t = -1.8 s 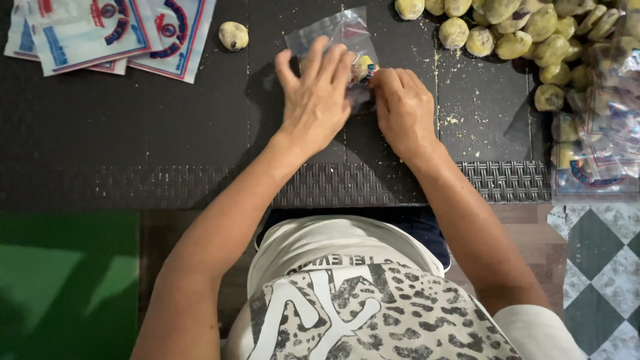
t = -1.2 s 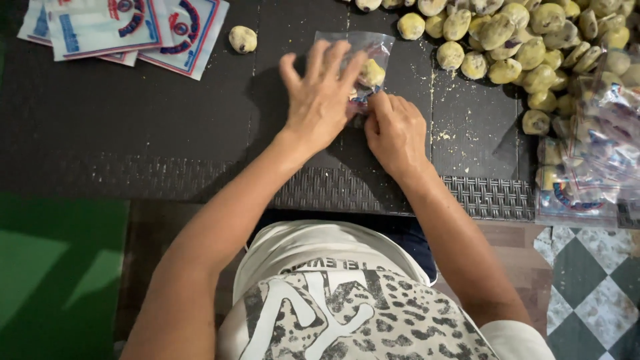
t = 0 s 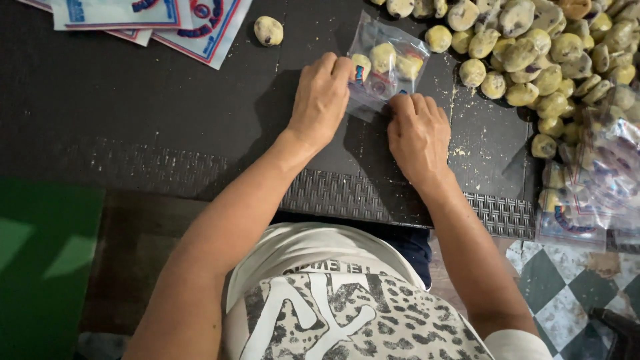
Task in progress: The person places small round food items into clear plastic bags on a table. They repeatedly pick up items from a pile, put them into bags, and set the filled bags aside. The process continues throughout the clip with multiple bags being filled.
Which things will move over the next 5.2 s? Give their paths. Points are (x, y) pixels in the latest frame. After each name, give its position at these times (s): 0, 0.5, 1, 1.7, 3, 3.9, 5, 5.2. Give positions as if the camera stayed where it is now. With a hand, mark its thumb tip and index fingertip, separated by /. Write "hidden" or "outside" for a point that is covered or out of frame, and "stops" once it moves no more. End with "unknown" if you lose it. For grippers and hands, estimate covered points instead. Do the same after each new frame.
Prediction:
clear printed plastic bag of pastries: (385, 68) (371, 52) (369, 54) (344, 46) (361, 74) (358, 68) (354, 72) (353, 71)
round yellow pastry: hidden hidden hidden hidden (446, 101) (388, 108) hidden hidden
round yellow pastry: hidden hidden hidden hidden (445, 61) (445, 61) (405, 125) (392, 123)
left hand: (336, 83)/(347, 79) (333, 84)/(345, 79) (350, 95)/(367, 55) (352, 87)/(365, 59) (383, 107)/(393, 81) (377, 99)/(389, 75) (379, 95)/(394, 86) (379, 96)/(393, 84)
right hand: (403, 119)/(396, 107) (361, 65)/(363, 46) (380, 85)/(398, 64) (397, 49)/(382, 21) (396, 121)/(391, 137) (393, 118)/(398, 111) (385, 137)/(409, 119) (391, 145)/(408, 115)

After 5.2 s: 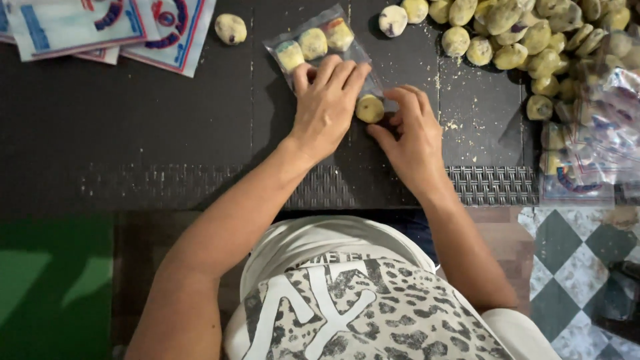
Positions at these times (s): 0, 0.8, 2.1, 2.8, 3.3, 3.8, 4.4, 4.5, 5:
clear printed plastic bag of pastries: (322, 60) (320, 61) (329, 51) (376, 81) (616, 65) hidden hidden hidden hidden
clear printed plastic bag: (78, 22) (78, 22) (78, 22) (78, 22) (78, 22) (78, 22) outside outside outside
round yellow pastry: hidden (302, 78) (307, 63) hidden hidden hidden hidden hidden hidden
round yellow pastry: hidden (326, 70) (336, 60) hidden hidden hidden hidden hidden hidden
round yellow pastry: (369, 108) (352, 68) (364, 59) hidden hidden hidden hidden hidden hidden
left hand: (353, 81)/(365, 67) (305, 99)/(312, 66) (312, 90)/(316, 89) (356, 103)/(360, 99) (304, 40)/(316, 32) (174, 34)/(132, 6) (160, 9)/(136, 12) (148, 3)/outside outside/(108, 6)
right hand: (374, 130)/(385, 97) (366, 89)/(363, 88) (338, 103)/(339, 87) (371, 105)/(376, 103) outside (533, 74)/(523, 84) (359, 115)/(352, 112) (360, 114)/(353, 110) (366, 115)/(354, 110)

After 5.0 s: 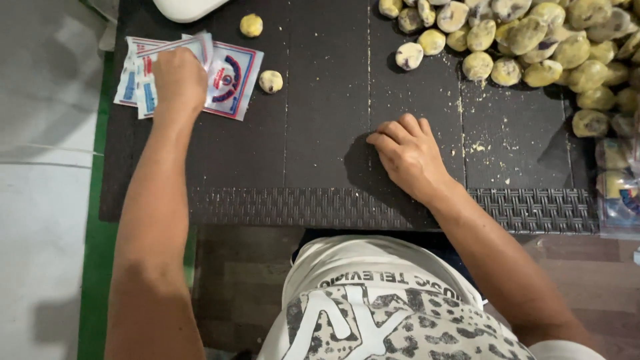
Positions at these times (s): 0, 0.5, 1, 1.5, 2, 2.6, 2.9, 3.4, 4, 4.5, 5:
clear printed plastic bag: (175, 72) (179, 73) (190, 70) (258, 97) (227, 82) (311, 112) (332, 107) (333, 93) (323, 99) (326, 86) (356, 81)
round pale pastry with purple spots: (409, 56) (409, 56) (409, 56) (409, 56) (409, 56) (410, 96) (374, 120) hidden hidden hidden hidden
round yellow pastry: (477, 66) (477, 66) (477, 66) (477, 66) (477, 66) (477, 66) (477, 66) (477, 66) (429, 115) (372, 118) (367, 128)
pile of round yellow pastries: (530, 40) (530, 40) (530, 40) (530, 40) (530, 40) (530, 40) (530, 40) (530, 40) (530, 40) (530, 40) outside
left hand: (190, 65)/(192, 75) (195, 72)/(198, 63) (199, 69)/(192, 71) (292, 119)/(291, 106) (264, 79)/(263, 86) (335, 138)/(343, 131) (355, 129)/(364, 109) (364, 115)/(368, 88) (363, 114)/(371, 91) (365, 118)/(373, 93) (366, 116)/(377, 105)
right hand: (380, 141)/(369, 137) (376, 141)/(368, 139) (373, 139)/(365, 138) (302, 93)/(293, 93) (323, 103)/(310, 85) (419, 93)/(419, 72) (381, 112)/(394, 114) (384, 121)/(372, 109) (429, 126)/(432, 113) (503, 32)/outside (436, 5)/outside

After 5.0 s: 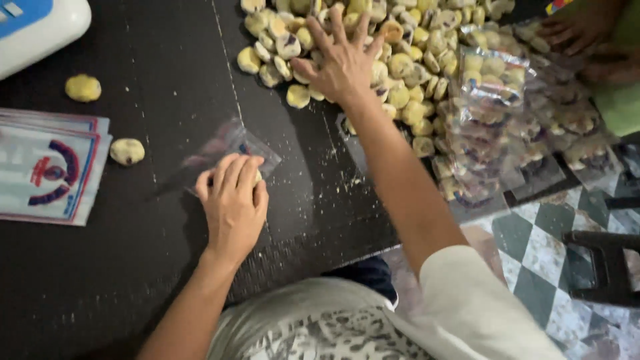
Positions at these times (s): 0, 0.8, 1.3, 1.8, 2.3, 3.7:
round yellow pastry: (257, 177) (246, 173) (242, 172) (241, 171) (248, 169) (256, 173)
pile of round yellow pastries: (365, 55) (327, 50) (309, 75) (318, 61) (334, 48) (357, 65)
left hand: (253, 170)/(261, 158) (245, 174)/(250, 164) (242, 173)/(244, 163) (244, 170)/(245, 158) (251, 166)/(254, 154) (259, 174)/(263, 161)
right hand: (292, 54)/(311, 6) (240, 56)/(256, 7) (311, 56)/(325, 22) (303, 18)/(310, 8) (287, 58)/(279, 35) (319, 94)/(327, 60)

